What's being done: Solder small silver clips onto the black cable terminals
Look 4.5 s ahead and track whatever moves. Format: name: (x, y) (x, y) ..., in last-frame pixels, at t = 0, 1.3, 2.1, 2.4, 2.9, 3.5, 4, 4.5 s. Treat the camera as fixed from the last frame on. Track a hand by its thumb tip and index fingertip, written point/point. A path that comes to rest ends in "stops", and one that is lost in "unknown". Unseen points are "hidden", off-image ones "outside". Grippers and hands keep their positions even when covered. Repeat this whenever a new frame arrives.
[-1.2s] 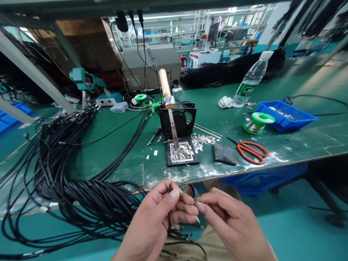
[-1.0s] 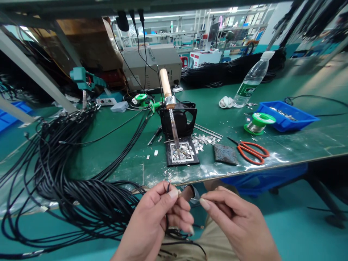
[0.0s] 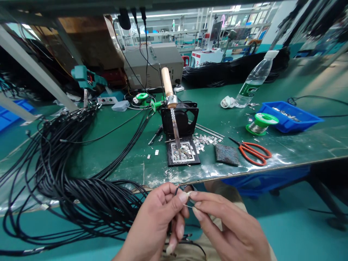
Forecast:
black cable: (179, 188) (181, 177) (181, 168) (180, 166) (180, 166) (180, 163) stops
small green and silver terminal piece: (189, 194) (187, 175) (185, 167) (184, 166) (183, 165) (184, 163) (183, 162) (183, 160)
short piece of solder wire: (189, 207) (191, 181) (188, 172) (187, 172) (186, 171) (187, 168) (187, 167) (187, 164)
left hand: (192, 191)/(184, 202) (186, 172)/(181, 182) (186, 164)/(179, 178) (186, 163)/(179, 176) (185, 162)/(178, 176) (184, 160)/(179, 172) (184, 159)/(178, 171) (183, 158)/(179, 169)
right hand: (200, 210)/(195, 210) (198, 187)/(194, 187) (194, 177)/(189, 179) (192, 176)/(189, 179) (192, 176)/(188, 178) (192, 173)/(189, 175) (193, 170)/(189, 173) (192, 167)/(188, 169)

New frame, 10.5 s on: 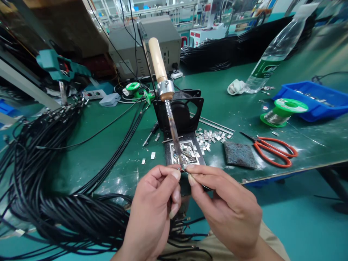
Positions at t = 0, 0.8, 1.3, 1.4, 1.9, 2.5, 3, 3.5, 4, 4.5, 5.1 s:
black cable: (179, 170) (180, 169) (180, 169) (180, 169) (179, 169) (180, 170) (184, 174) (187, 196) (188, 207) (173, 201) (175, 216)
small green and silver terminal piece: (183, 169) (184, 168) (184, 168) (184, 168) (183, 168) (184, 169) (187, 173) (194, 193) (195, 204) (179, 196) (185, 211)
short piece of solder wire: (189, 174) (190, 173) (190, 173) (190, 173) (189, 173) (190, 175) (194, 181) hidden hidden hidden hidden
dark gray square pad: (240, 155) (240, 155) (240, 155) (240, 155) (240, 155) (240, 155) (240, 155) (240, 155) (237, 153) (190, 186) (190, 192)
left hand: (184, 167)/(179, 181) (185, 167)/(178, 181) (184, 167)/(179, 179) (184, 166)/(178, 179) (184, 167)/(178, 180) (187, 168)/(178, 179) (190, 174)/(182, 184) (189, 193)/(187, 200) (190, 207)/(187, 213) (181, 203)/(176, 211) (179, 217)/(178, 225)
right hand: (194, 178)/(189, 182) (195, 176)/(190, 181) (195, 175)/(190, 181) (195, 176)/(190, 182) (195, 176)/(188, 180) (194, 177)/(188, 182) (199, 183)/(192, 187) (250, 154)/(259, 158) (244, 154)/(248, 163) (201, 180)/(206, 189) (203, 186)/(206, 196)

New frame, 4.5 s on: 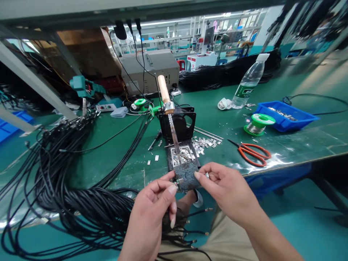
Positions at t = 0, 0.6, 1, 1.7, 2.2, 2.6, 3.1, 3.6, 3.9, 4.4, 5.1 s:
black cable: (174, 184) (176, 194) (177, 194) (188, 202) (189, 208) (193, 216) (193, 215) (192, 210) (191, 207) (189, 206) (192, 208)
small green and silver terminal piece: (179, 181) (183, 191) (183, 191) (193, 200) (193, 206) (198, 215) (198, 215) (196, 209) (197, 209) (195, 204) (196, 206)
short piece of solder wire: hidden hidden hidden (205, 202) (204, 206) (207, 213) (207, 217) (214, 205) (218, 199) (210, 205) (211, 204)
dark gray square pad: (187, 175) (187, 179) (207, 170) (223, 163) stops
left hand: (180, 182)/(177, 194) (178, 192)/(178, 203) (179, 190)/(177, 201) (190, 202)/(189, 210) (195, 204)/(191, 220) (197, 208)/(195, 225) (196, 207)/(195, 226) (192, 206)/(193, 223) (191, 203)/(190, 218) (191, 204)/(189, 210) (192, 206)/(192, 217)
right hand: (195, 172)/(200, 182) (196, 175)/(200, 186) (214, 165)/(219, 174) (201, 202)/(193, 203) (197, 206)/(195, 216) (201, 214)/(200, 223) (206, 217)/(203, 224) (213, 224)/(199, 218) (208, 199)/(204, 197) (198, 198)/(200, 219) (197, 200)/(203, 219)

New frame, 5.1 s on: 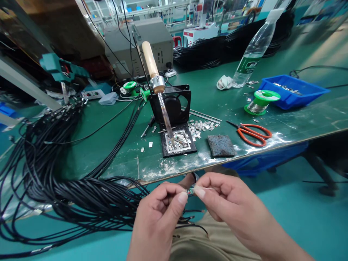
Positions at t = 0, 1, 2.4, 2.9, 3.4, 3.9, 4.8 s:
black cable: (186, 192) (189, 195) (186, 190) (180, 174) (177, 165) (176, 159) (173, 150)
small green and silver terminal piece: (191, 191) (194, 194) (191, 189) (184, 174) (181, 165) (179, 159) (176, 150)
short piece of solder wire: (206, 188) (209, 189) (205, 184) (196, 171) (192, 163) (190, 157) (187, 150)
left hand: (186, 191)/(187, 200) (189, 191)/(194, 203) (184, 188)/(192, 198) (180, 173)/(184, 182) (179, 161)/(179, 171) (179, 154)/(176, 166) (180, 145)/(171, 156)
right hand: (191, 185)/(197, 203) (195, 189)/(199, 202) (192, 185)/(195, 197) (184, 171)/(188, 183) (181, 161)/(184, 173) (179, 155)/(183, 168) (178, 146)/(180, 160)

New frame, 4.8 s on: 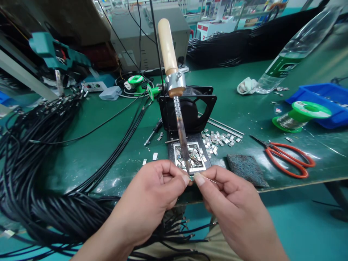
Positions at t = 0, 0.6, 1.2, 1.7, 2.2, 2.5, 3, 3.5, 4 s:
black cable: (188, 178) (187, 176) (186, 175) (186, 174) (187, 175) (186, 175) (187, 176) (188, 186) (196, 207)
small green and silver terminal piece: (192, 178) (190, 175) (190, 174) (190, 173) (190, 174) (190, 173) (190, 175) (192, 185) (202, 206)
short piece of solder wire: (207, 178) (205, 175) (206, 175) (205, 174) (206, 173) (205, 173) (205, 175) (207, 187) (221, 204)
left hand: (199, 173)/(184, 186) (195, 172)/(181, 183) (196, 174)/(181, 183) (196, 175)/(181, 181) (196, 175)/(180, 183) (195, 175)/(180, 181) (195, 176)/(180, 185) (194, 182)/(188, 195) (203, 205)/(202, 213)
right hand: (195, 173)/(195, 191) (192, 171)/(194, 188) (194, 170)/(196, 188) (194, 170)/(196, 188) (194, 169)/(195, 187) (192, 170)/(196, 188) (193, 169)/(195, 188) (196, 183)/(195, 202) (207, 202)/(206, 222)

